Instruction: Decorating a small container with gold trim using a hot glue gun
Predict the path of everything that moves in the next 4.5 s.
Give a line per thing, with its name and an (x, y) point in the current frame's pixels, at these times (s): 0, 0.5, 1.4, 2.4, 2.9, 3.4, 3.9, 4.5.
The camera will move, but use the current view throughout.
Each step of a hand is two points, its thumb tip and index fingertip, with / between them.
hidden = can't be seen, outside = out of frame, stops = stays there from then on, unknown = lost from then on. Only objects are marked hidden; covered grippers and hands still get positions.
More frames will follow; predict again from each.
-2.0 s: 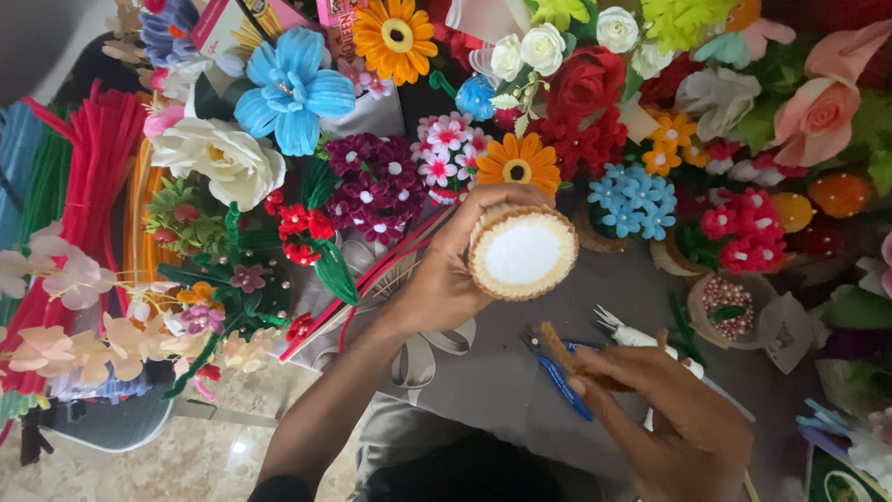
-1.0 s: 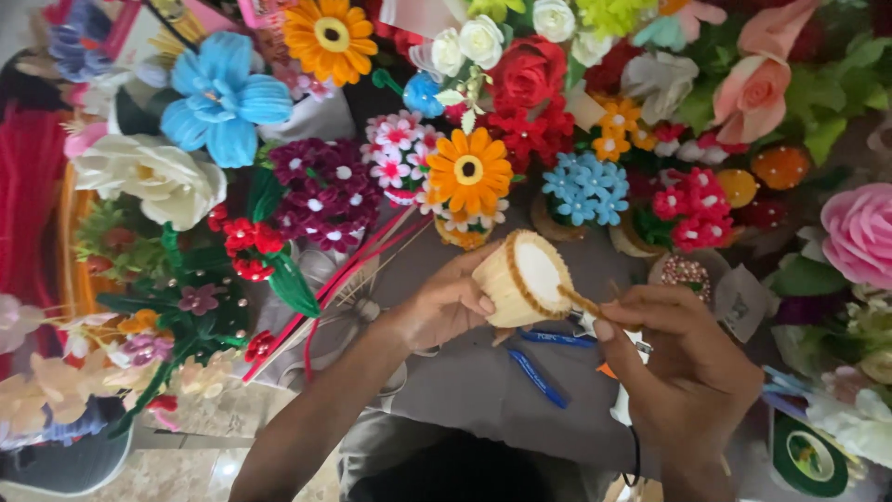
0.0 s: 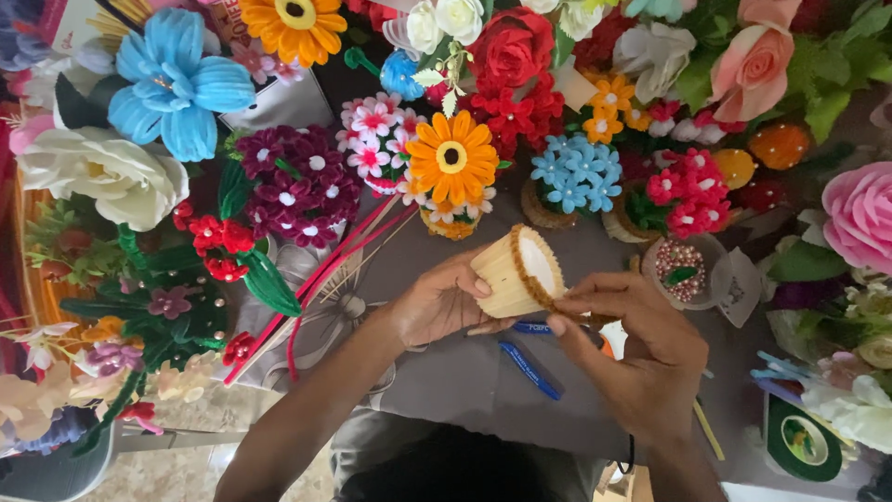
gold braided trim: (560, 307) (555, 295) (557, 284) (544, 280) (540, 279) (540, 284) stops
left hand: (486, 291)/(528, 261) (495, 289)/(532, 265) (536, 270)/(547, 251) (530, 267)/(536, 255) (531, 258)/(535, 260) (521, 248)/(528, 271) stops
right hand: (552, 318)/(562, 297) (559, 305)/(558, 278) (563, 287)/(557, 267) (546, 288)/(542, 266) (546, 288)/(539, 264) (548, 298)/(547, 271) (546, 294)/(539, 272) (544, 296)/(534, 274)

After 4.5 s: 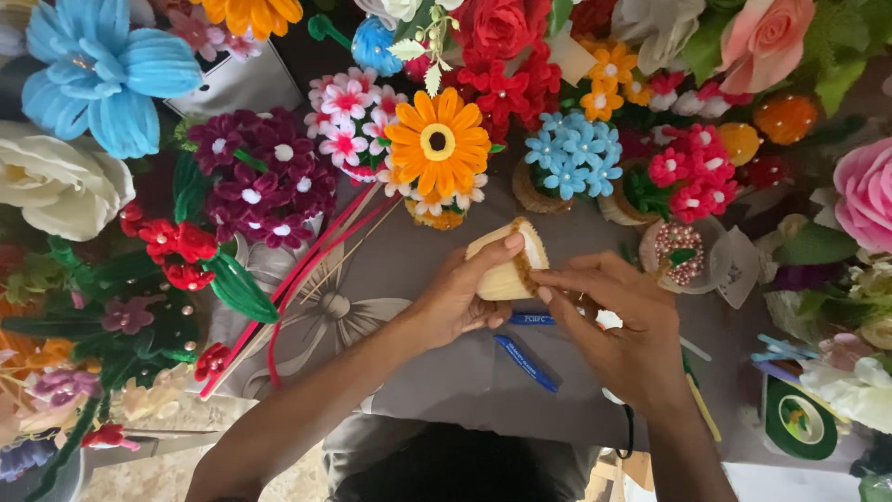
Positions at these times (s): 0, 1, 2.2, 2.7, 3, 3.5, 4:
left hand: (521, 239)/(521, 266) (508, 234)/(525, 250) (504, 225)/(525, 256) (503, 225)/(525, 253) (502, 227)/(526, 257) (511, 236)/(527, 252) (513, 239)/(519, 269)

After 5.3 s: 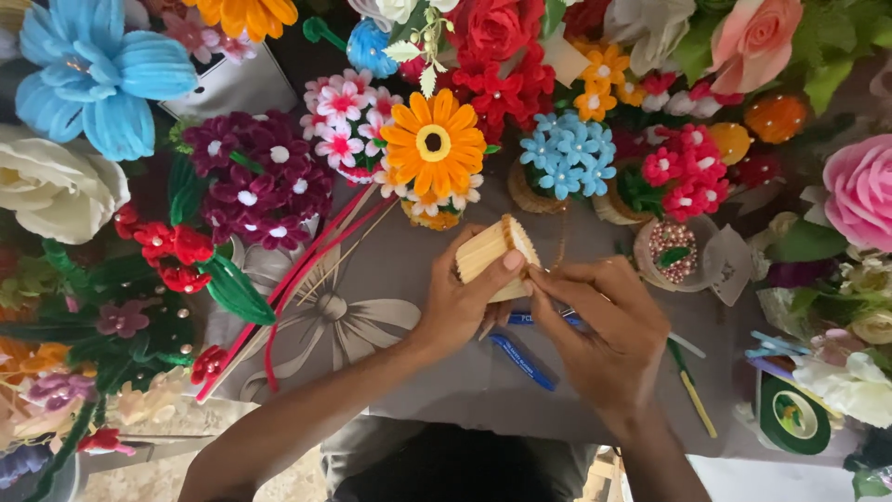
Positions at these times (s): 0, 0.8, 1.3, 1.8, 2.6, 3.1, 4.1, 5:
small cream ribbed container: (498, 258) (505, 265) (509, 270) (508, 277) (505, 282) (505, 283) (504, 288) (508, 292)
gold braided trim: (530, 276) (531, 282) (542, 293) (548, 295) (550, 297) (551, 299) (547, 305) (529, 305)
left hand: (518, 257)/(509, 260) (515, 252)/(520, 269) (499, 231)/(522, 270) (507, 248)/(529, 264) (509, 245)/(533, 248) (520, 251)/(539, 256) (510, 249)/(538, 263) (512, 262)/(544, 272)
right hand: (531, 281)/(534, 273) (531, 287)/(538, 270) (526, 298)/(542, 269) (534, 291)/(535, 267) (529, 294)/(537, 268) (532, 294)/(537, 273) (535, 316)/(546, 285) (543, 314)/(537, 293)

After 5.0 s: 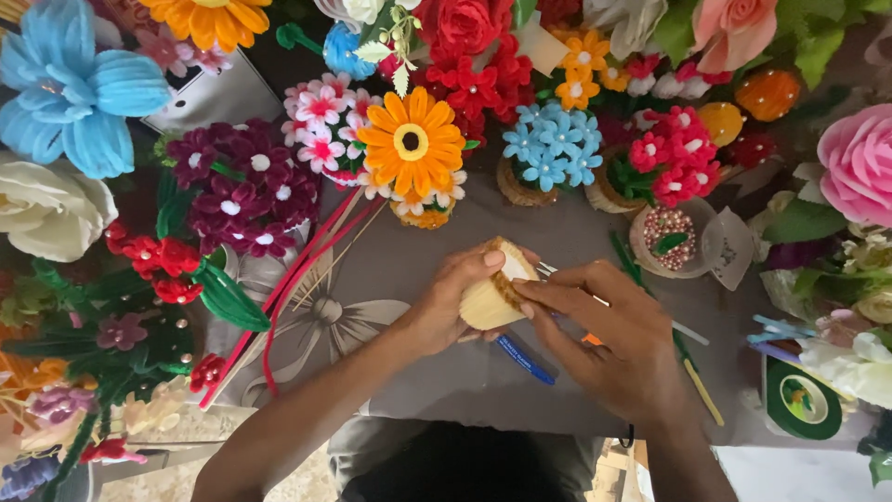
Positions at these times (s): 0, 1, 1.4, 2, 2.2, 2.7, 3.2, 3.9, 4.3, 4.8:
small cream ribbed container: (498, 287) (501, 296) (503, 318) (504, 320) (505, 320) (505, 323) (508, 322) (398, 306) (378, 308) (381, 305)
gold braided trim: (517, 300) (519, 349) (508, 376) (509, 373) (508, 374) (507, 377) (506, 370) (462, 294) (448, 276) (451, 269)
white hot glue gun: (596, 321) (596, 321) (596, 321) (596, 321) (596, 321) (596, 321) (596, 321) (596, 321) (698, 354) (746, 361)
left hand: (499, 257)/(534, 265) (473, 244)/(528, 288) (504, 265)/(518, 305) (513, 273)/(517, 311) (511, 260)/(515, 309) (513, 261)/(520, 312) (507, 281)/(530, 291) (432, 345)/(397, 279) (419, 342)/(369, 277) (515, 407)/(500, 360)
right hand: (529, 308)/(521, 287) (550, 290)/(548, 257) (521, 287)/(522, 270) (525, 285)/(523, 277) (528, 289)/(526, 276) (527, 303)/(525, 278) (545, 304)/(528, 276) (591, 365)/(618, 359) (612, 366)/(628, 372) (609, 363)/(638, 377)

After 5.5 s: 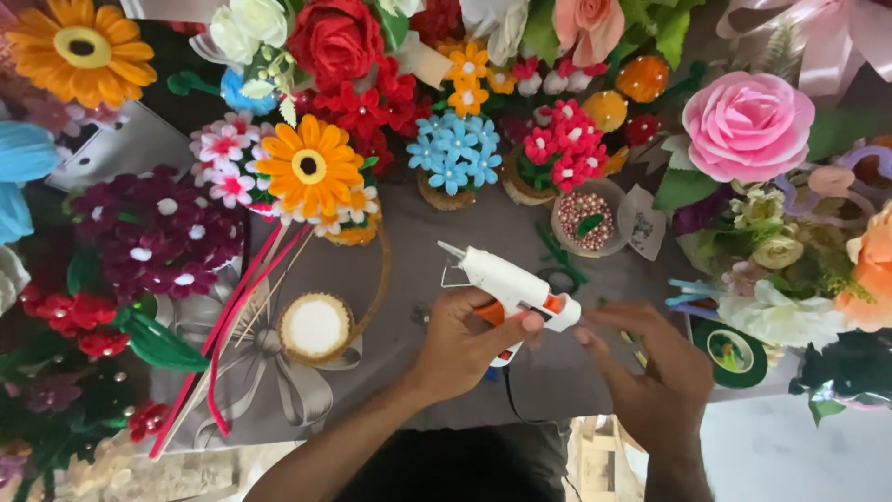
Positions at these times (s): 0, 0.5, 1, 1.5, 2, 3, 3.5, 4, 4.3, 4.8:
white hot glue gun: (514, 293) (507, 286) (512, 293) (507, 290) (510, 288) (509, 283) (505, 289) (506, 292) (507, 298) (542, 353)
left hand: (534, 316)/(538, 328) (525, 317)/(524, 316) (532, 326)/(497, 340) (528, 322)/(528, 314) (527, 320)/(521, 327) (528, 314)/(524, 320) (527, 320)/(533, 296) (528, 323)/(534, 300) (527, 323)/(532, 309) (530, 392)/(527, 333)
right hand: (577, 334)/(591, 319) (570, 328)/(572, 316) (577, 327)/(579, 317) (571, 324)/(567, 309) (566, 331)/(574, 311) (575, 323)/(574, 306) (575, 321)/(582, 312) (575, 321)/(582, 308) (639, 340)/(671, 314) (555, 410)/(565, 371)

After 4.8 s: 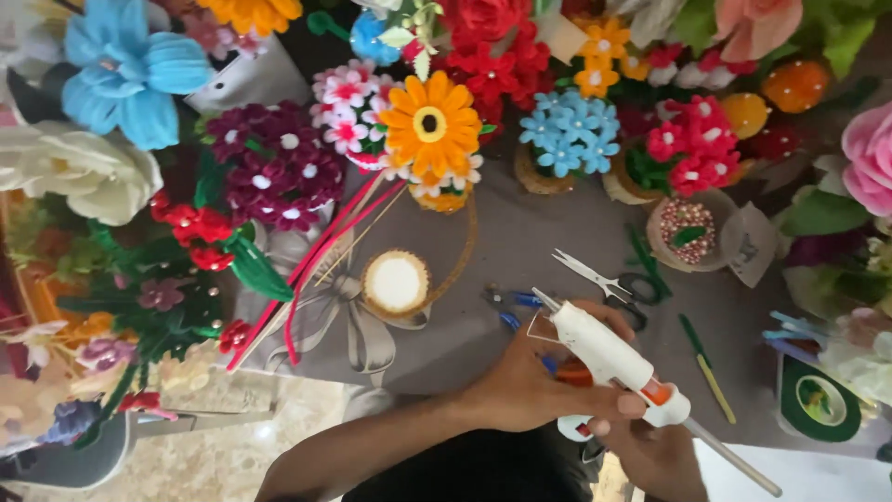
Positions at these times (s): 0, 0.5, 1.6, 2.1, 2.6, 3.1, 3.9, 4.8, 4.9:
small cream ribbed container: (396, 282) (396, 282) (533, 270) (567, 241) (555, 236) (545, 233) stops
gold braided trim: (464, 255) (464, 255) (561, 328) (584, 295) (614, 270) (622, 260) stops
white hot glue gun: (613, 363) (669, 372) (723, 352) (711, 311) (684, 344) (645, 355) (636, 344) stops
left hand: (630, 400)/(628, 339) (511, 414)/(499, 376) (543, 326)/(554, 210) (547, 281)/(579, 201) (543, 278)/(571, 200) (540, 277)/(556, 200) stops
right hand: (603, 422)/(619, 387) (678, 413)/(641, 354) (691, 376)/(631, 300) (674, 331)/(641, 289) (681, 369)/(638, 332) (630, 371)/(614, 385) (619, 357)/(617, 390) (617, 367)/(614, 386) (615, 369)/(616, 386)

